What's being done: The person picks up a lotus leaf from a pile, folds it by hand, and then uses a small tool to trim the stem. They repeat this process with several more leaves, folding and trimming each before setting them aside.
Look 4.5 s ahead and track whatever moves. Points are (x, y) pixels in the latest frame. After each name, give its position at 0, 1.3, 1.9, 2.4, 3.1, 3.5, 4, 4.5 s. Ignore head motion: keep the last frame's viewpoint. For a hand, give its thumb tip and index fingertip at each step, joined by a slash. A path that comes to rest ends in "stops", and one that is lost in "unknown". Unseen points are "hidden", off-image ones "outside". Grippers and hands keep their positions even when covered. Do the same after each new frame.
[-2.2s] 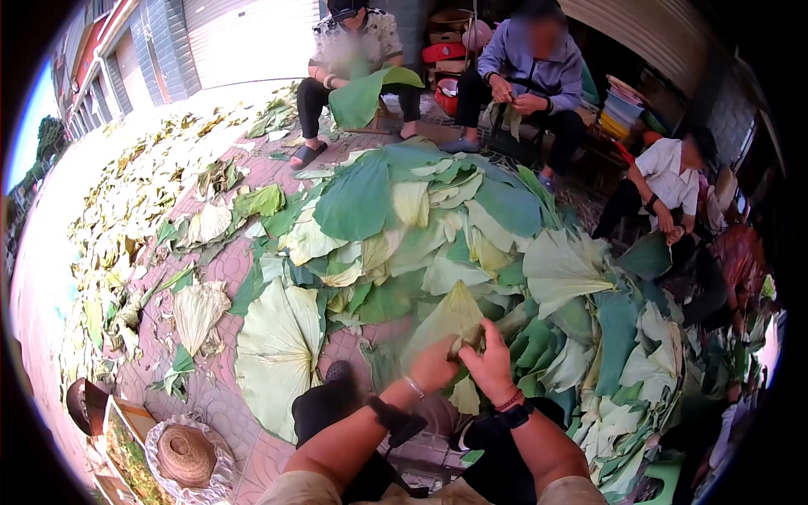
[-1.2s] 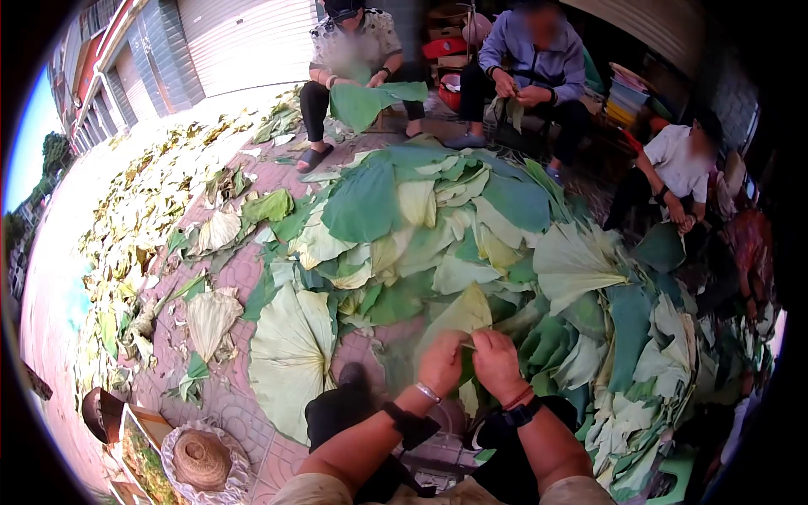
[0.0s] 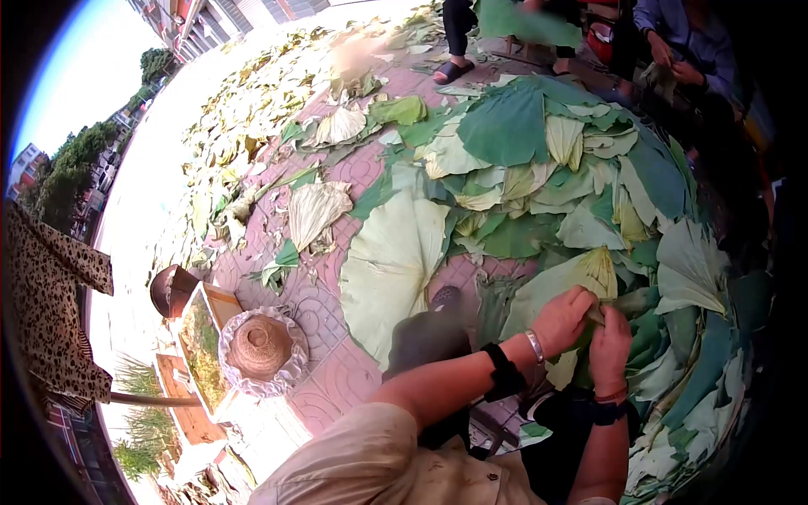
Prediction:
folded pale yellow-green lotus leaf: (574, 285) (595, 288) (596, 284) (595, 287) (590, 288) stops

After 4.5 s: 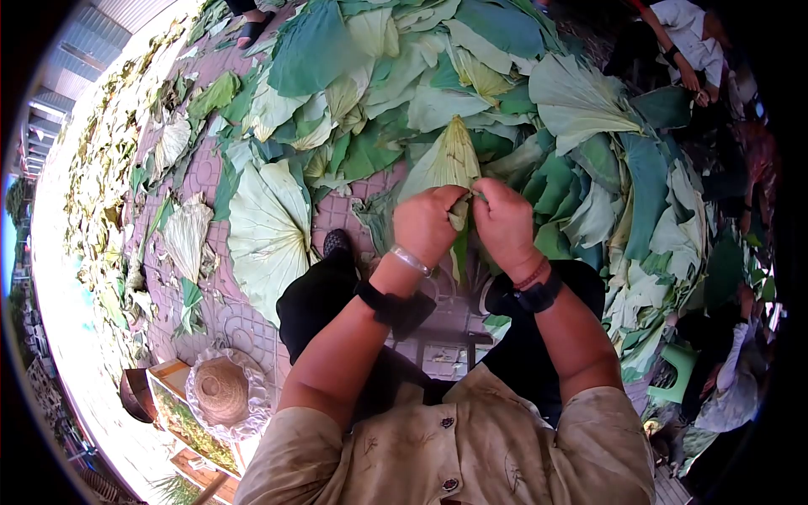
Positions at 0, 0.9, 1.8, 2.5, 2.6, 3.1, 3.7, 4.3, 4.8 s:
left hand: (460, 206)/(461, 194) (459, 204)/(464, 196) (462, 209)/(463, 200) (459, 212)/(464, 204) (464, 213)/(461, 204) (476, 232)/(464, 180) (438, 215)/(436, 207) (444, 210)/(442, 208) (444, 203)/(439, 202)
right hand: (482, 197)/(481, 192) (483, 196)/(482, 185) (486, 196)/(491, 190) (484, 192)/(483, 191) (484, 192)/(482, 191) (468, 206)/(470, 202) (457, 215)/(459, 216) (462, 212)/(465, 212) (464, 204)/(465, 205)

